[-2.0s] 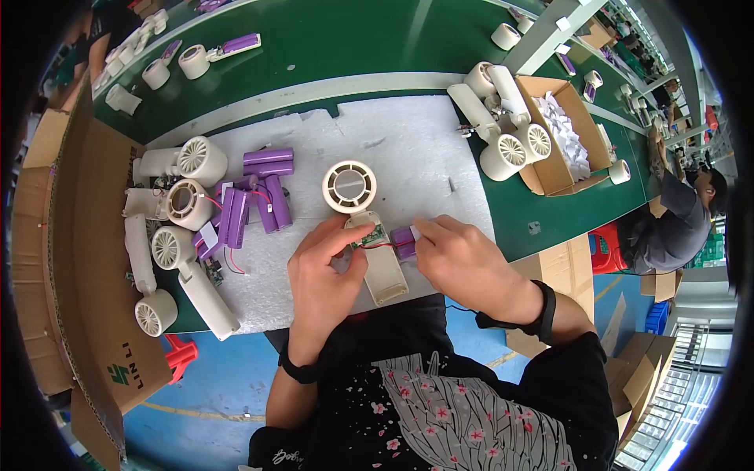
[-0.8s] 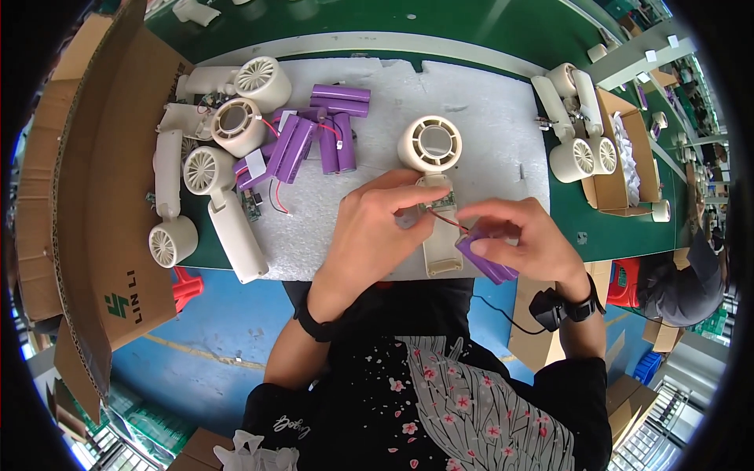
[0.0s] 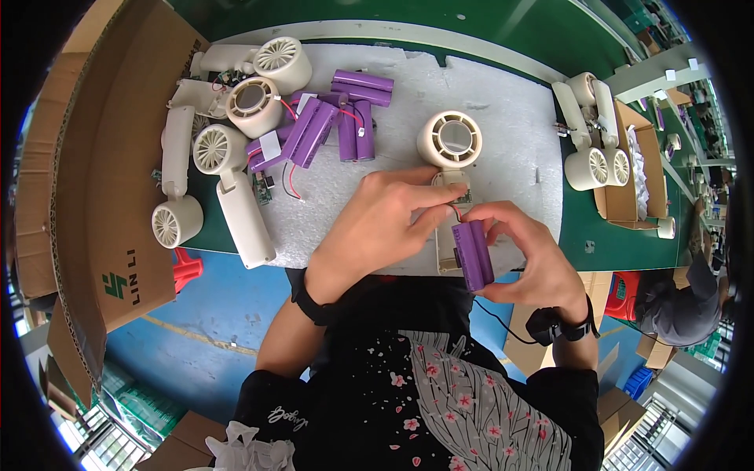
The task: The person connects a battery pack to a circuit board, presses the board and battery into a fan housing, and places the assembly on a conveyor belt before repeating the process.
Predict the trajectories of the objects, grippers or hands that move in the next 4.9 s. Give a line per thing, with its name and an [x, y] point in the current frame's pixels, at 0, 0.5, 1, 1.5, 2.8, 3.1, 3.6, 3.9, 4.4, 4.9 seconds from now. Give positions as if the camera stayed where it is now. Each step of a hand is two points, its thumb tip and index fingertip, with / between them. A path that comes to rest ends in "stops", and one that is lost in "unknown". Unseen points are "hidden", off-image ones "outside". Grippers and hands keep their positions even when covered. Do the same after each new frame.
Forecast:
white fan housing: [451, 180] [448, 177] [448, 177] [449, 180] [451, 161] [619, 27] stops
purple battery pack: [472, 254] [455, 240] [453, 236] [448, 229] [442, 220] [613, 31] stops
white fan housing: [580, 144] [580, 144] [580, 144] [580, 144] [580, 144] [579, 143] [578, 141] [578, 145] [594, 127] [562, 157]
purple battery pack: [310, 132] [310, 132] [310, 132] [310, 132] [310, 132] [310, 132] [298, 147] [432, 178] [425, 163] [407, 153]
green circuit board: hidden hidden hidden hidden hidden hidden hidden hidden [579, 123] [568, 192]
left hand: [439, 212]/[458, 186] [443, 211]/[463, 187] [444, 215]/[465, 191] [450, 245]/[464, 194] [456, 234]/[463, 191] [361, 168]/[351, 132] [320, 160]/[294, 123] [419, 192]/[412, 159] [413, 184]/[413, 147] [392, 183]/[394, 136]
right hand: [480, 294]/[467, 220] [470, 277]/[462, 227] [476, 279]/[467, 240] [472, 273]/[474, 234] [461, 259]/[464, 198] [514, 122]/[527, 87] [570, 164]/[582, 143] [579, 182]/[597, 149] [587, 179]/[613, 143] [611, 122]/[604, 80]

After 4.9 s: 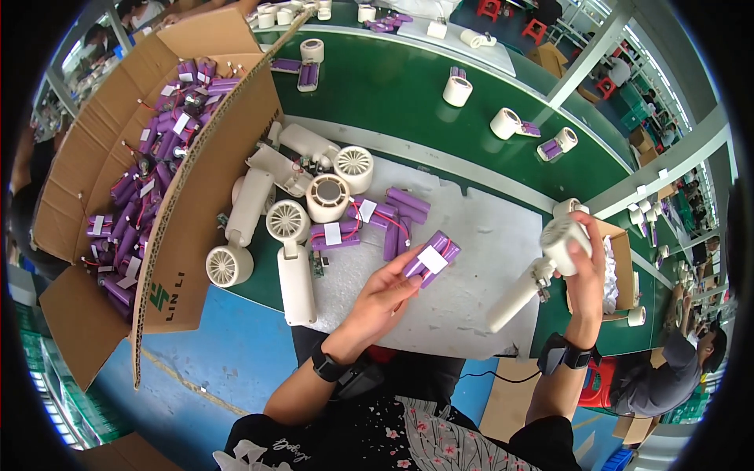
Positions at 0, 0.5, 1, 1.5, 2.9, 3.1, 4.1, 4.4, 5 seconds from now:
white fan housing: [542, 268] [466, 278] stops
purple battery pack: [430, 259] [428, 261] [519, 297] hidden [480, 322] [488, 316] hidden hidden hidden
green circuit board: [543, 293] [460, 296] [454, 297] [449, 297] [445, 305] [443, 305] [452, 296] [448, 294] [440, 290]
left hand: [416, 280]/[422, 244] [438, 285]/[430, 234] [493, 322]/[497, 290] [448, 303]/[456, 289] [432, 301]/[447, 297] [428, 305]/[442, 301] [448, 304]/[446, 299] [446, 304]/[447, 295] [437, 308]/[448, 283]
right hand: [579, 242]/[581, 208] [469, 293]/[486, 257] [540, 282]/[541, 279] [466, 299]/[477, 298] [459, 323]/[461, 315] [462, 317]/[461, 310] [456, 314]/[459, 300] [460, 303]/[460, 294] [454, 310]/[453, 301]

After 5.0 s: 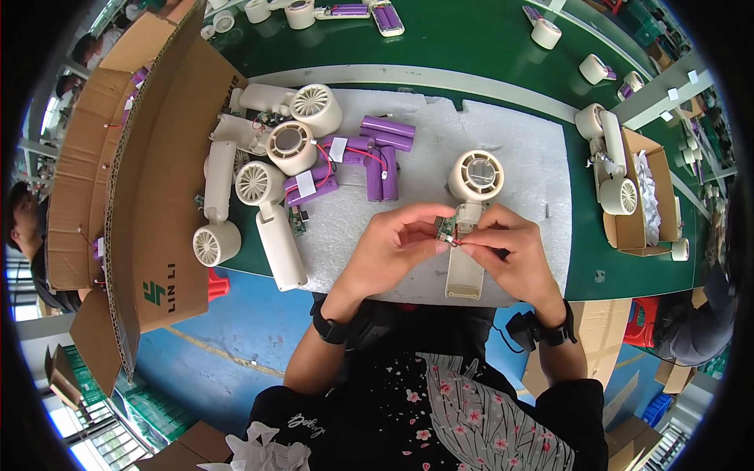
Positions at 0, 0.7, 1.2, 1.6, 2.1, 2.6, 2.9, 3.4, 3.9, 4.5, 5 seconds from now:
purple battery pack: hidden hidden [497, 250] [497, 248] [496, 249] [507, 234] [507, 236] [501, 240] [498, 242] [512, 248] [524, 253]
green circuit board: [447, 228] [452, 233] [465, 229] [470, 231] [471, 233] [467, 226] [467, 226] [464, 226] [463, 221] [471, 227] [478, 233]
left hand: [445, 250]/[454, 218] [446, 249]/[459, 217] [445, 246]/[462, 215] [446, 244]/[462, 221] [446, 245]/[461, 226] [454, 247]/[464, 211] [456, 247]/[471, 210] [456, 241]/[464, 210] [451, 236]/[466, 204] [456, 243]/[484, 221] [463, 243]/[482, 220]
right hand: [467, 251]/[464, 240] [471, 248]/[468, 242] [465, 244]/[469, 210] [463, 245]/[470, 218] [464, 246]/[468, 217] [478, 232]/[481, 219] [481, 231]/[485, 221] [477, 229]/[477, 216] [474, 226]/[475, 213] [483, 236]/[490, 222] [520, 270]/[516, 216]

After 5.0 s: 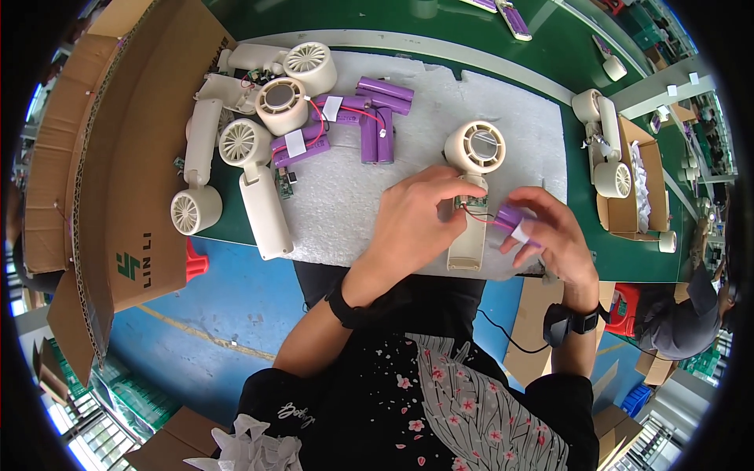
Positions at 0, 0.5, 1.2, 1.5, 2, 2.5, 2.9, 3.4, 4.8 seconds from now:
white fan housing: [472, 184] [471, 186] [467, 189] [462, 190] [448, 191] [453, 192] [456, 199] [457, 201] [480, 191]
purple battery pack: [520, 226] [505, 213] [503, 215] [500, 215] [500, 215] [507, 216] [503, 221] [509, 253] [503, 271]
green circuit board: [474, 203] [476, 204] [474, 205] [471, 206] [459, 211] [468, 210] [477, 210] [476, 212] [483, 206]
left hand: [458, 213]/[479, 190] [456, 212]/[479, 193] [452, 213]/[479, 194] [446, 216]/[473, 195] [431, 228]/[458, 201] [445, 227]/[464, 201] [458, 215]/[473, 193] [455, 213]/[476, 194] [466, 217]/[485, 196]
right hand: [516, 242]/[512, 189] [518, 222]/[520, 212] [521, 225]/[520, 214] [518, 229]/[522, 218] [516, 234]/[523, 226] [625, 192]/[632, 181] [500, 248]/[500, 200] [503, 278]/[490, 221] [495, 312]/[504, 228]

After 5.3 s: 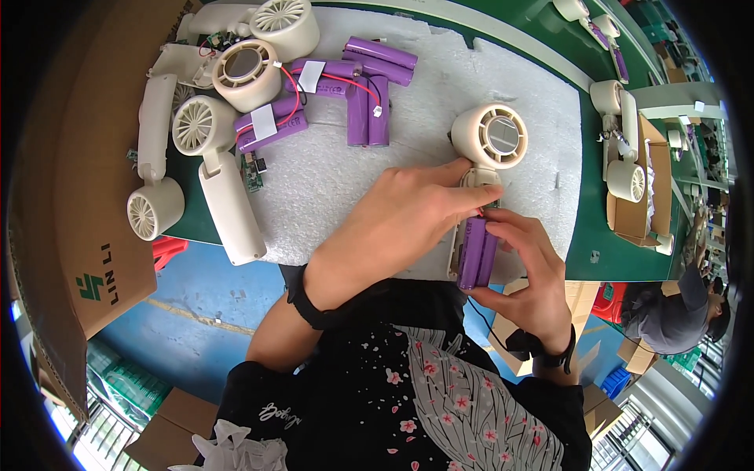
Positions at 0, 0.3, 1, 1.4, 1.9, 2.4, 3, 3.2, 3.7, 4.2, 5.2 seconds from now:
white fan housing: [483, 179] [485, 182] [467, 191] [469, 188] [608, 44] stops
purple battery pack: [477, 252] [478, 249] [463, 248] [463, 243] [612, 56] stops
white fan housing: hidden hidden hidden outside outside outside outside outside outside [586, 116] [502, 178]
white fan housing: hidden hidden outside outside outside outside outside outside outside [612, 92] [596, 108]
purple battery pack: [320, 77] [320, 77] [320, 77] [320, 77] [320, 77] [320, 77] [320, 77] [320, 77] [320, 77] [320, 77] [544, 240]
green circuit board: hidden hidden hidden hidden hidden hidden hidden hidden [502, 13] [563, 123] [505, 165]
left hand: [467, 211]/[496, 188] [466, 211]/[496, 190] [464, 249]/[495, 192] [463, 246]/[493, 190] [465, 228]/[485, 178] [472, 229]/[482, 201] [477, 225]/[485, 200] [474, 223]/[482, 200] [469, 213]/[479, 195] [463, 200]/[475, 184] [530, 269]/[544, 249]
right hand: [472, 288]/[486, 229] [477, 285]/[486, 249] [466, 269]/[478, 212] [466, 276]/[476, 219] [570, 52]/[587, 26] outside outside outside [532, 27]/outside [588, 136]/[582, 114] [509, 238]/[537, 198]

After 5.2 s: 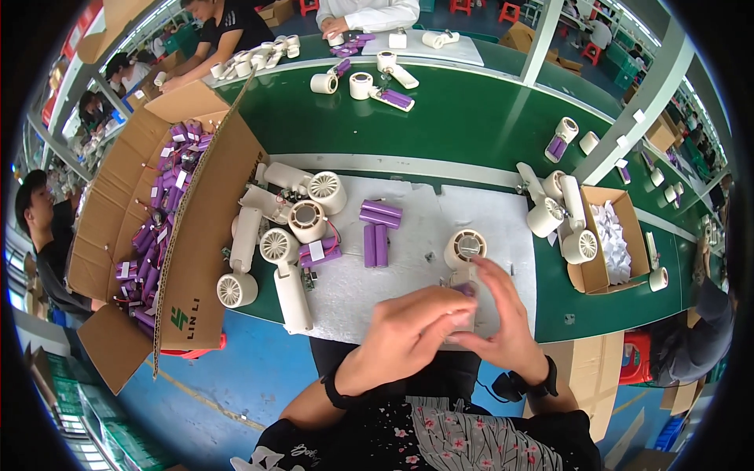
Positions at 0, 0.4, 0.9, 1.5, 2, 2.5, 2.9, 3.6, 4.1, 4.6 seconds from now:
purple battery pack: [463, 294] [511, 293] [474, 304] [473, 300] [471, 307] [465, 317] [474, 303] stops
green circuit board: [465, 267] [446, 283] [441, 296] [446, 293] [446, 298] [437, 291] [438, 297] [440, 297] [436, 295] [436, 292]
left hand: [461, 314]/[469, 301] [446, 294]/[448, 271] [442, 308]/[445, 290] [443, 301]/[448, 287] [438, 297]/[452, 284] [441, 303]/[449, 290] [454, 309]/[449, 296] [442, 307]/[448, 289] [438, 310]/[440, 289] [437, 307]/[435, 285]
right hand: [463, 309]/[471, 278] [483, 301]/[484, 283] [463, 299]/[457, 286] [465, 301]/[464, 292] [463, 308]/[461, 299] [455, 318]/[450, 302] [463, 297]/[463, 275] [459, 303]/[456, 293] stops

